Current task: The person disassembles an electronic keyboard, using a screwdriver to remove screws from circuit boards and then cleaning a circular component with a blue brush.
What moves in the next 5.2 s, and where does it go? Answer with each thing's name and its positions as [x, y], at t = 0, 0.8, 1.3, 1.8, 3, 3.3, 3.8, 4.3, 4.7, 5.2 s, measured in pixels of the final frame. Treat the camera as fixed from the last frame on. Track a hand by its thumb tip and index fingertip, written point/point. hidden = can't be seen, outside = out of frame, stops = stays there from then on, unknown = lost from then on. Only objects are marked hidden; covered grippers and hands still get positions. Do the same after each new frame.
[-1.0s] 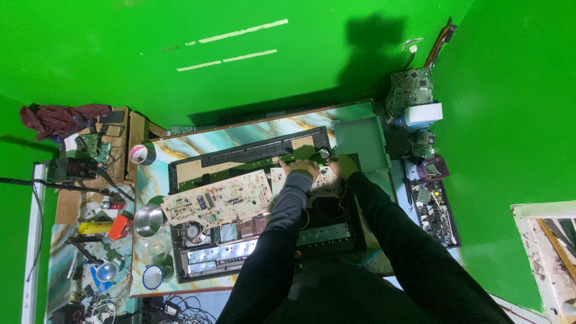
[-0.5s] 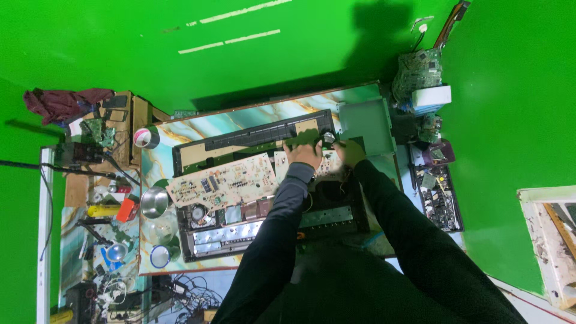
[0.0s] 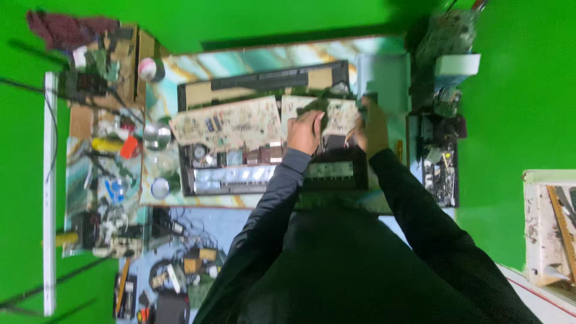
orange-handled screwdriver: [295, 186] [295, 186] [295, 186] [295, 186] [286, 188] [282, 183] [294, 183] [307, 183] [325, 177] [290, 177]
blue brush: hidden [368, 209] [368, 209] [374, 207] [378, 193] stops
left hand: [319, 117]/[321, 113] [278, 209]/[278, 205] [284, 229]/[284, 224] [342, 226]/[337, 225] [249, 218]/[249, 213] [246, 204]/[248, 196] [254, 193]/[254, 185] [253, 192]/[255, 186] [256, 204]/[261, 193] [217, 202]/[219, 194]
right hand: [358, 114]/[364, 102] [314, 195]/[316, 195] [320, 223]/[321, 220] [371, 219]/[371, 216] [278, 209]/[278, 206] [267, 203]/[268, 195] [284, 193]/[284, 184] [276, 190]/[274, 189] [271, 187]/[271, 190] [223, 196]/[224, 194]

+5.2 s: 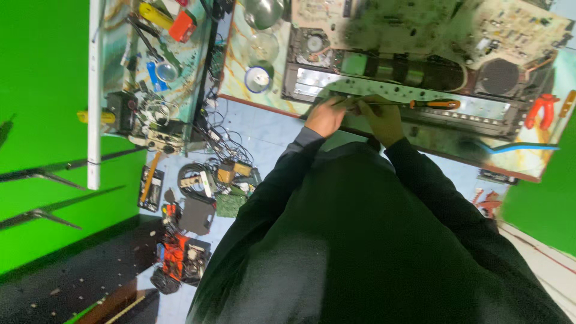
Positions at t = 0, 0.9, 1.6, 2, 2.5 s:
orange-handled screwdriver: [421, 104] [386, 102] [362, 109] [361, 110] [359, 103]
left hand: [343, 111]/[349, 102] [313, 69]/[315, 56] [316, 70]/[324, 54] stops
right hand: [363, 106]/[360, 103] [329, 62]/[333, 59] [325, 65]/[331, 62] [326, 68]/[332, 66] [326, 62]/[332, 63]

